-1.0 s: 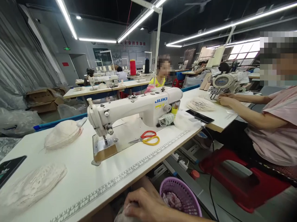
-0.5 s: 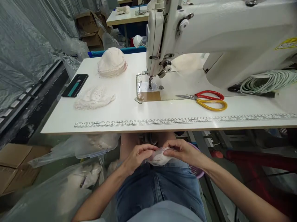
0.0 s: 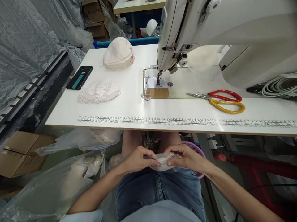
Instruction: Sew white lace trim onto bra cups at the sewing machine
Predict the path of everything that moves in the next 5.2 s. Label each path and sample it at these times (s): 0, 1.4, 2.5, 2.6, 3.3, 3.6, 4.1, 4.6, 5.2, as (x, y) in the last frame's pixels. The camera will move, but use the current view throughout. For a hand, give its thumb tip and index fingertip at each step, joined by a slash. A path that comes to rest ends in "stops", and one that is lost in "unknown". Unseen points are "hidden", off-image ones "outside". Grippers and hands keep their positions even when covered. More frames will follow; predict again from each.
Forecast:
pale bra cup with lace: (165, 162) (162, 163) (159, 165) (158, 164) (159, 163) (159, 165) (159, 165) (158, 163) (157, 163)
right hand: (167, 163)/(165, 160) (163, 159)/(166, 162) (161, 163)/(162, 165) (160, 163)/(161, 165) (159, 162)/(163, 165) (160, 163)/(165, 165) (160, 163)/(165, 165) (163, 163)/(162, 159) (160, 160)/(162, 161)

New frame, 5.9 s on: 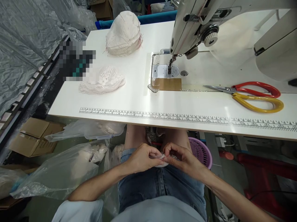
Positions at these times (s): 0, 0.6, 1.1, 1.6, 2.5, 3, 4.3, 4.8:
pale bra cup with lace: (161, 162) (162, 160) (159, 162) (161, 163) (162, 166) (160, 166) (161, 168) (164, 170)
left hand: (166, 163)/(165, 163) (160, 163)/(161, 161) (156, 166)/(157, 161) (157, 169)/(155, 167) (164, 174)/(159, 170) (162, 172)/(157, 171) (167, 174)/(158, 173) (171, 171)/(160, 168)
right hand: (164, 157)/(167, 157) (165, 156)/(161, 157) (167, 157)/(168, 161) (166, 159)/(168, 164) (167, 162)/(167, 168) (163, 167)/(166, 168) (162, 167)/(165, 172) (168, 164)/(171, 169)

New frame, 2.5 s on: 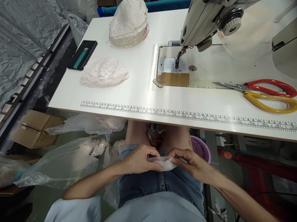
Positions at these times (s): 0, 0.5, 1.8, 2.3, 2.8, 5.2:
red and yellow scissors: (261, 93) (261, 93) (261, 93) (261, 93) (261, 93) (207, 171)
left hand: (166, 171)/(161, 166) (164, 169)/(159, 167) (169, 171)/(159, 170) (174, 169)/(162, 165) (178, 162)/(170, 161) (175, 158)/(171, 156)
right hand: (170, 160)/(169, 165) (165, 164)/(168, 165) (164, 164)/(167, 168) (170, 162)/(173, 166) (174, 160)/(177, 161) (201, 178)/(193, 163)

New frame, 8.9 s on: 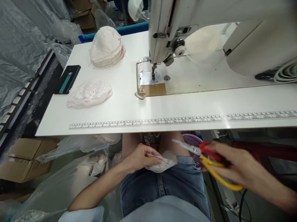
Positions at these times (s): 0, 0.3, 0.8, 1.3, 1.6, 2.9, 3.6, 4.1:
red and yellow scissors: (209, 159) (256, 104) (263, 95) (263, 95) (263, 95) (242, 152) (209, 176) (208, 171)
pale bra cup with lace: (161, 163) (161, 161) (155, 166) (161, 166) (163, 166) (164, 168) (163, 174) (163, 171)
left hand: (165, 162)/(163, 160) (163, 161)/(161, 158) (157, 160)/(154, 161) (163, 160)/(159, 158) (168, 169)/(164, 161) (165, 168)/(166, 161) (164, 173)/(166, 164) (164, 171)/(166, 163)
right hand: (205, 165)/(203, 151) (252, 111)/(245, 104) (167, 164)/(165, 156) (173, 163)/(173, 164) (171, 163)/(172, 164) (222, 167)/(212, 140) (202, 187)/(188, 165) (199, 175)/(194, 167)

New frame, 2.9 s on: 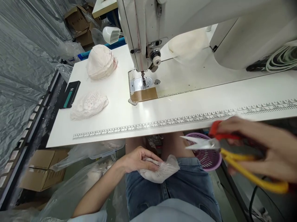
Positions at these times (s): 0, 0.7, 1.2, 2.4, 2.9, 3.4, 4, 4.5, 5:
red and yellow scissors: (230, 150) (201, 176) (202, 171) (198, 173) (199, 172) (197, 172) (195, 171) (194, 171) (200, 167)
pale bra cup with lace: (160, 170) (160, 176) (160, 173) (159, 173) stops
right hand: (217, 167)/(206, 139) (199, 188)/(186, 166) (197, 176)/(193, 168) (198, 177)/(190, 170) (198, 179)/(192, 170) unknown

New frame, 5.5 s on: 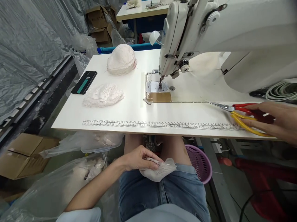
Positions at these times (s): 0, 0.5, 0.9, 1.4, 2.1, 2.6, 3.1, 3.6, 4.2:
red and yellow scissors: (222, 138) (229, 106) (229, 106) hidden hidden hidden hidden hidden hidden
pale bra cup with lace: (159, 171) (158, 171) (140, 140) (115, 53) (121, 58) stops
white lace piece: hidden hidden hidden hidden (108, 94) (104, 96) (85, 80) outside (195, 108)
white lace piece: hidden hidden hidden hidden hidden hidden (68, 93) (88, 111) (156, 105)
left hand: (160, 170)/(164, 162) (157, 169)/(159, 165) (124, 155)/(128, 138) (104, 52)/(98, 44) (113, 93)/(116, 93) (104, 86)/(105, 88) (70, 67)/(79, 75) (73, 86)/(94, 89) (148, 115)/(163, 114)

